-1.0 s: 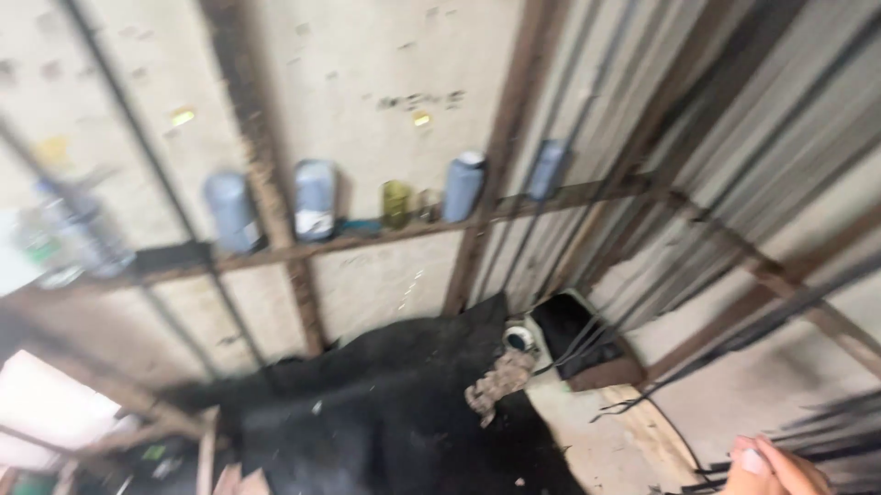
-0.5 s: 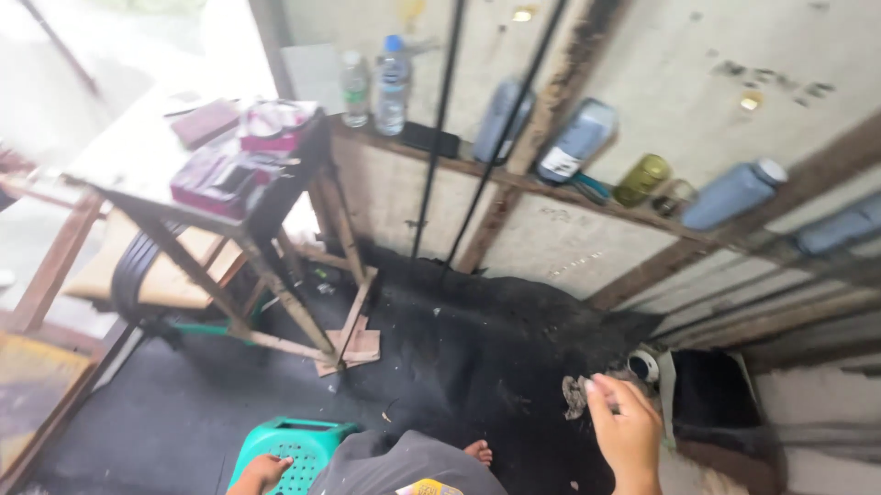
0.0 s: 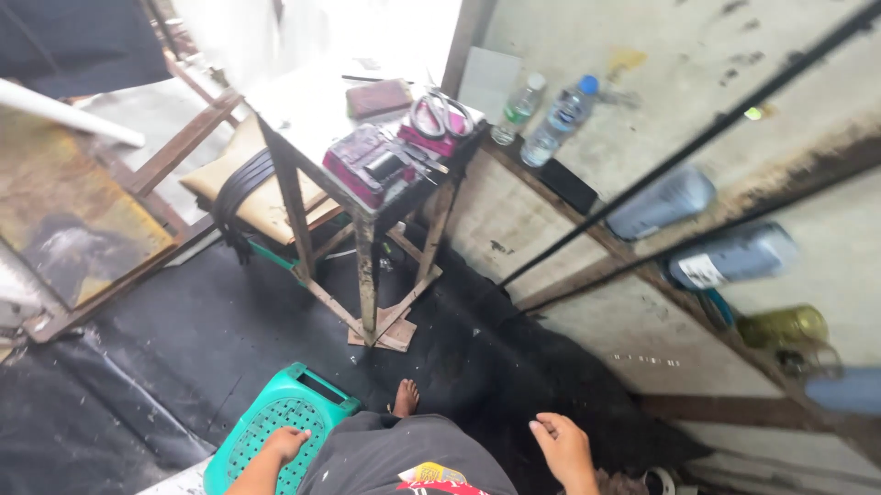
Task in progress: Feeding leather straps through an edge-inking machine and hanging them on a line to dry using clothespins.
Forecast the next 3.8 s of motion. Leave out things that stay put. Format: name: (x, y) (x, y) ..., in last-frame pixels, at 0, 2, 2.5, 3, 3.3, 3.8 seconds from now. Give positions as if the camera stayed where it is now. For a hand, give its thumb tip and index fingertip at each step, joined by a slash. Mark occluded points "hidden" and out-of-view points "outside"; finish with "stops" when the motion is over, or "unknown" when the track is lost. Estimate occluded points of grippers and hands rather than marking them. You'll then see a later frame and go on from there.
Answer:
left hand: (315, 425)/(307, 437) (267, 262)/(265, 264) (239, 198)/(234, 191) (247, 194)/(243, 192) (242, 202)/(246, 199) (251, 191)/(259, 192)

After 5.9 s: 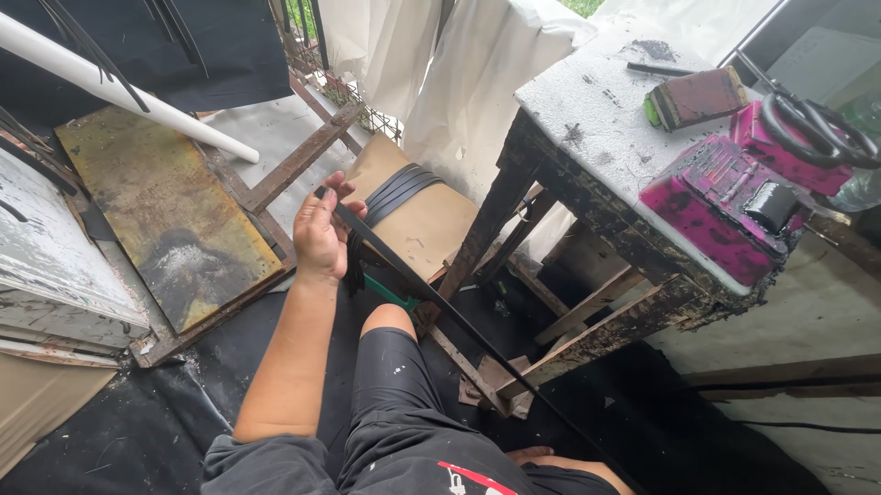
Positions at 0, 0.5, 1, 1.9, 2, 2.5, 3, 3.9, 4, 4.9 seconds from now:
black leather strap: (465, 325) (470, 386) (579, 447) (763, 349) (757, 347) (731, 338) (641, 233) (782, 3) (769, 24) (732, 38)
left hand: (327, 191)/(338, 175) (233, 218)/(239, 212) unknown

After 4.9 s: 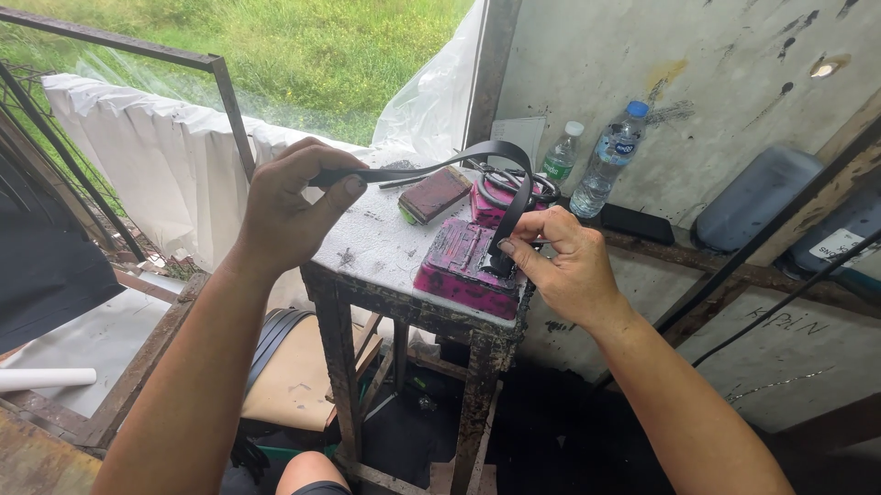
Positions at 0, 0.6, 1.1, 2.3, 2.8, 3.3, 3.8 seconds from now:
black leather strap: (406, 173) (371, 157) (325, 177) (322, 228) (331, 225) (338, 226) (508, 259)
left hand: (361, 175)/(365, 166) (303, 163)/(307, 155) (256, 183)/(260, 169) (458, 248)/(461, 241) (475, 253)/(478, 245) stops
right hand: (505, 243)/(508, 234) (505, 245)/(495, 229) (492, 243)/(478, 227) (501, 253)/(484, 251) (524, 256)/(508, 257) (567, 267)/(555, 272) (637, 288)/(622, 288)

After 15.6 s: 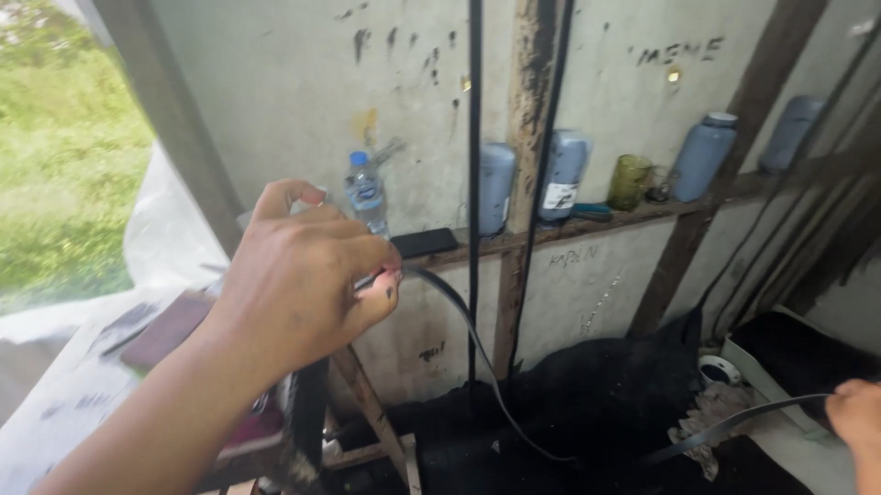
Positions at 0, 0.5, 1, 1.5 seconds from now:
black leather strap: (551, 455) (623, 412) outside outside
left hand: (382, 274)/(383, 283) (590, 167)/(567, 173) outside outside
right hand: (833, 391)/(834, 383) (871, 433)/(845, 433) outside outside

